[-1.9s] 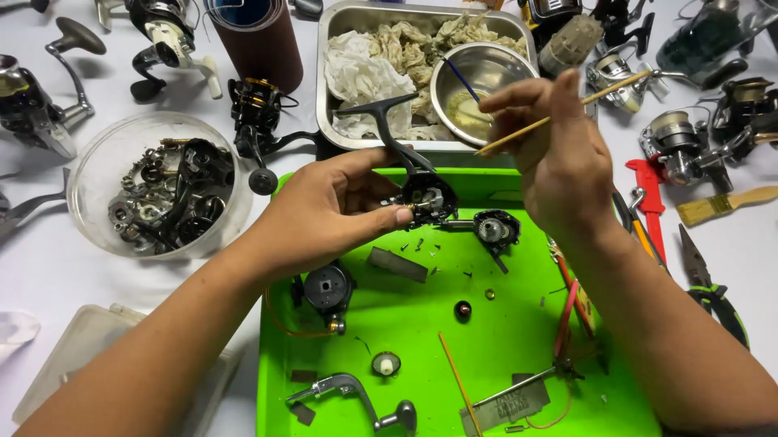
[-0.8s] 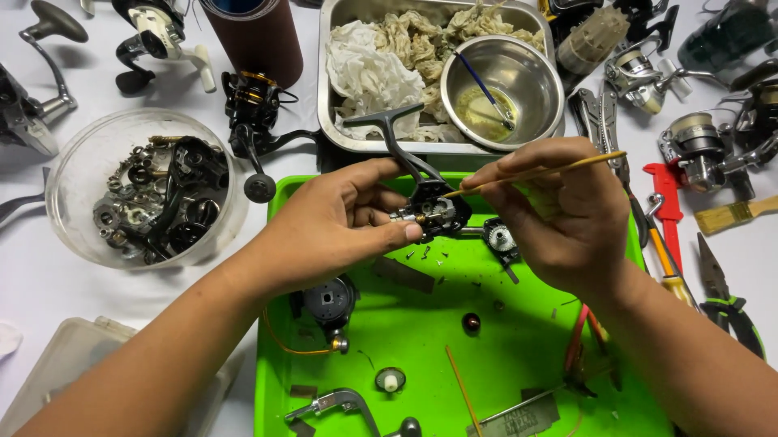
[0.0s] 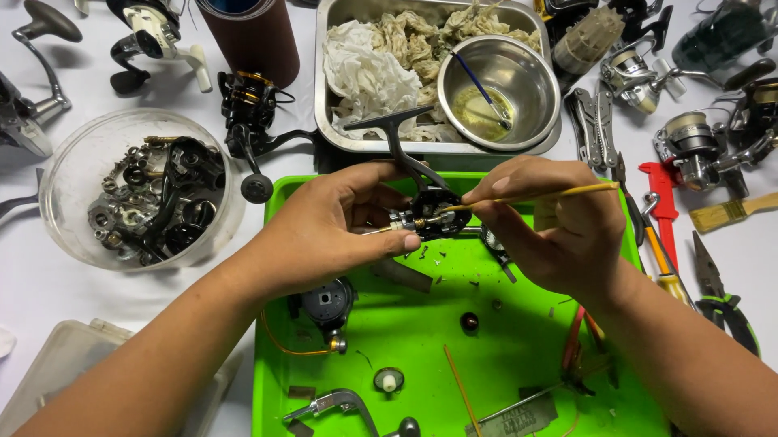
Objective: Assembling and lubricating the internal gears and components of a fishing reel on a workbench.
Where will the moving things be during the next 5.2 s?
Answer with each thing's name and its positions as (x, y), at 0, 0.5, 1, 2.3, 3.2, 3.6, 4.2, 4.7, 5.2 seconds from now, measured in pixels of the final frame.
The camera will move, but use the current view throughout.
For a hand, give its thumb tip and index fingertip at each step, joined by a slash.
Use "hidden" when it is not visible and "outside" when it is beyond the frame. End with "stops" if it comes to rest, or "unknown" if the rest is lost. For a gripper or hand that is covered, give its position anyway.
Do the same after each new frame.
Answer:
black open fishing reel body: (436, 210) (438, 212) (433, 214) (436, 216) (437, 241) (431, 249) stops
thin wooden skewer: (528, 198) (658, 112) (447, 105) (403, 131) stops
pink-handled small brush: (574, 330) (574, 330) (574, 330) (580, 317) (691, 305) (653, 227) (639, 215) (661, 208) (697, 204)
left hand: (416, 245)/(423, 180) (415, 244)/(402, 166) (410, 244)/(412, 183) (410, 250)/(417, 194) (409, 266)/(426, 210) (402, 274)/(412, 207) (397, 274)/(408, 210) (400, 273)/(408, 208) (404, 273)/(410, 202)
right hand: (484, 206)/(504, 192) (610, 111)/(652, 87) (419, 104)/(418, 101) (592, 315)/(582, 314) (654, 290)/(670, 290) (625, 229)/(632, 223) (613, 222)/(619, 218) (636, 215)/(645, 208) (678, 215)/(689, 196)

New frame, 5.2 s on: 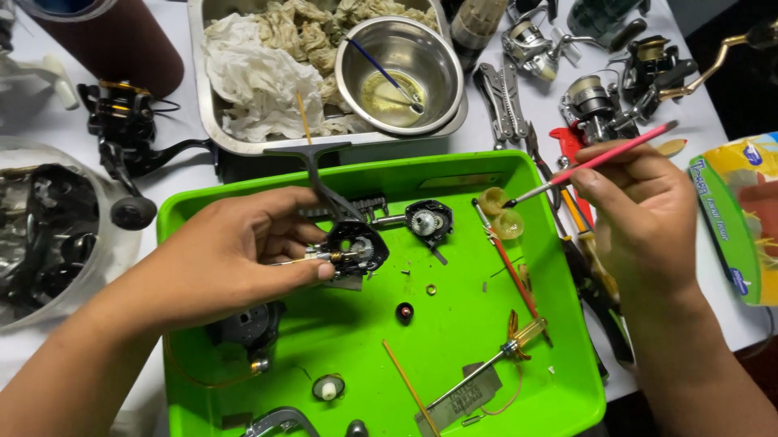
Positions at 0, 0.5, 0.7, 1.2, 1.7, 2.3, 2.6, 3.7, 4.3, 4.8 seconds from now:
pink-handled small brush: (591, 164) (486, 208) (442, 232) (418, 257) (412, 257) (405, 282) (405, 265) (400, 267) (398, 270) (401, 283)
left hand: (323, 276)/(327, 200) (331, 277)/(335, 200) (329, 277)/(342, 208) (329, 278)/(340, 208) (329, 282)/(338, 207) (330, 286)/(339, 204) (329, 284)/(340, 207) (330, 282)/(341, 207) stops
right hand: (578, 176)/(585, 156) (446, 227)/(454, 198) (406, 237)/(407, 219) (387, 256)/(387, 245) (382, 251)/(380, 248) (380, 276)/(375, 270) (379, 262)/(376, 257) (376, 264)/(372, 261) (372, 265)/(369, 264) (376, 275)/(375, 275)

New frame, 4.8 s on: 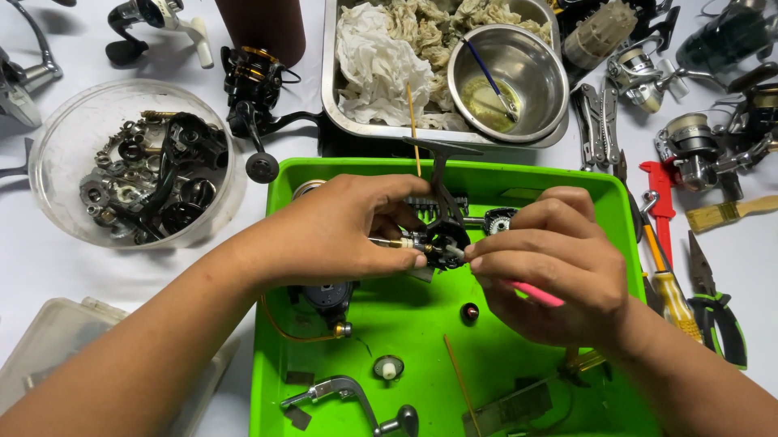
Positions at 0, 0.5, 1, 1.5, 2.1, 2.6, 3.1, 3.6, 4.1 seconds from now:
pink-handled small brush: (506, 279) (505, 276) (518, 254) (494, 280) (535, 278) (739, 242) (622, 253) (677, 303) (620, 312)
left hand: (419, 265)/(432, 193) (422, 270)/(438, 205) (421, 268)/(441, 202) (419, 266)/(437, 202) (423, 264)/(434, 191) (417, 254)/(422, 178) (409, 256)/(422, 188) stops
right hand: (482, 266)/(478, 267) (483, 271)/(478, 262) (486, 246)/(491, 243) (476, 275)/(468, 264) (507, 263)/(505, 260) (696, 231)/(712, 232) (600, 251)/(606, 241) (653, 293)/(663, 290) (612, 311)/(614, 299)

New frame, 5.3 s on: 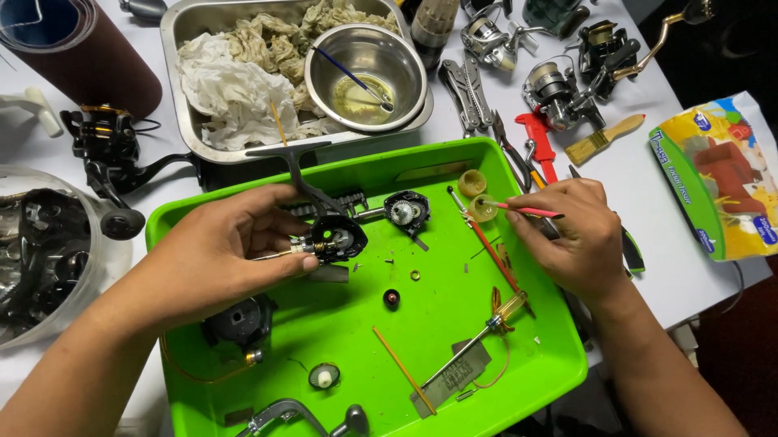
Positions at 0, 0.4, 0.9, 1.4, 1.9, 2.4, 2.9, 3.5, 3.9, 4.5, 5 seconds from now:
pink-handled small brush: (528, 210) (568, 187) (451, 183) (397, 240) (374, 256) (376, 255) (371, 263) (370, 257) (393, 249) (411, 227) (412, 230)
left hand: (310, 268)/(311, 199) (308, 266)/(313, 195) (314, 262)/(318, 194) (313, 263)/(316, 188) (312, 263)/(313, 189) (312, 266)/(313, 188) (312, 268)/(313, 195) (310, 270)/(325, 203) (313, 262)/(314, 192) (312, 257)/(315, 189) (305, 249)/(307, 181)
right hand: (509, 213)/(512, 204) (560, 194)/(561, 179) (430, 207)/(426, 186) (365, 232)/(367, 231) (349, 245)/(347, 247) (350, 248)/(348, 249) (345, 256)/(345, 254) (347, 255)/(347, 256) (367, 237)/(366, 247) (385, 229)/(385, 235) (377, 216)/(384, 228)

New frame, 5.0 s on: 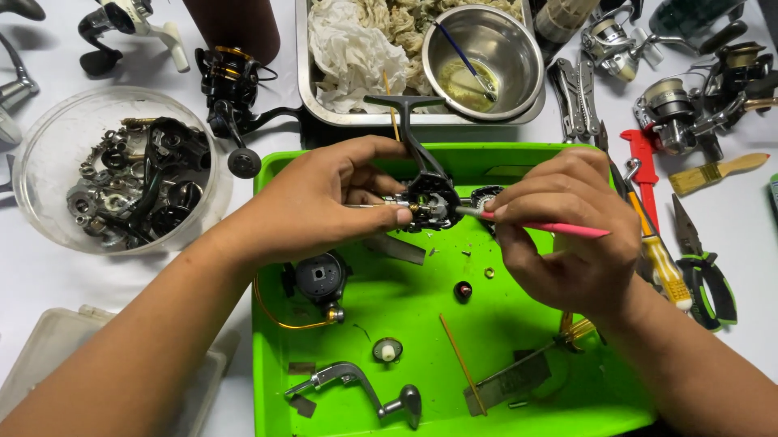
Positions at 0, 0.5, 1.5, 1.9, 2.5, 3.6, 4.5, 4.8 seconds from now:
pink-handled small brush: (532, 223) (534, 210) (534, 180) (532, 194) (502, 207) (506, 206) (514, 233) (502, 237)
right hand: (495, 202)/(504, 215) (503, 200)/(507, 206) (506, 187)/(508, 180) (499, 189)/(505, 188) (478, 207)/(481, 210) (480, 206)/(480, 205) (482, 221)/(486, 232) (471, 220)/(475, 232)

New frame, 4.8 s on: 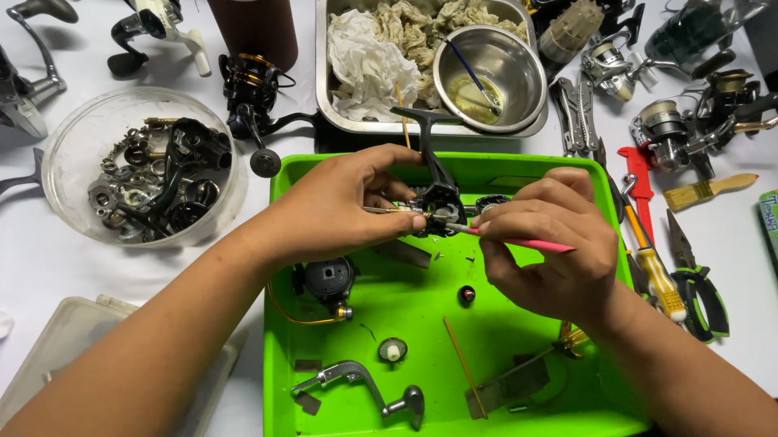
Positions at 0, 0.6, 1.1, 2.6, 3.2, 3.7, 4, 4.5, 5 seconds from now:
pink-handled small brush: (509, 239) (483, 260) (529, 236) (499, 249) (511, 236) (511, 237) (482, 276) (500, 276) (718, 275)
right hand: (480, 222)/(483, 234) (463, 247)/(463, 249) (498, 215)/(502, 226) (482, 227)/(475, 240) (475, 222)/(491, 230) (477, 226)/(486, 228) (469, 264)/(457, 260) (469, 285)/(470, 267) (691, 244)/(694, 246)

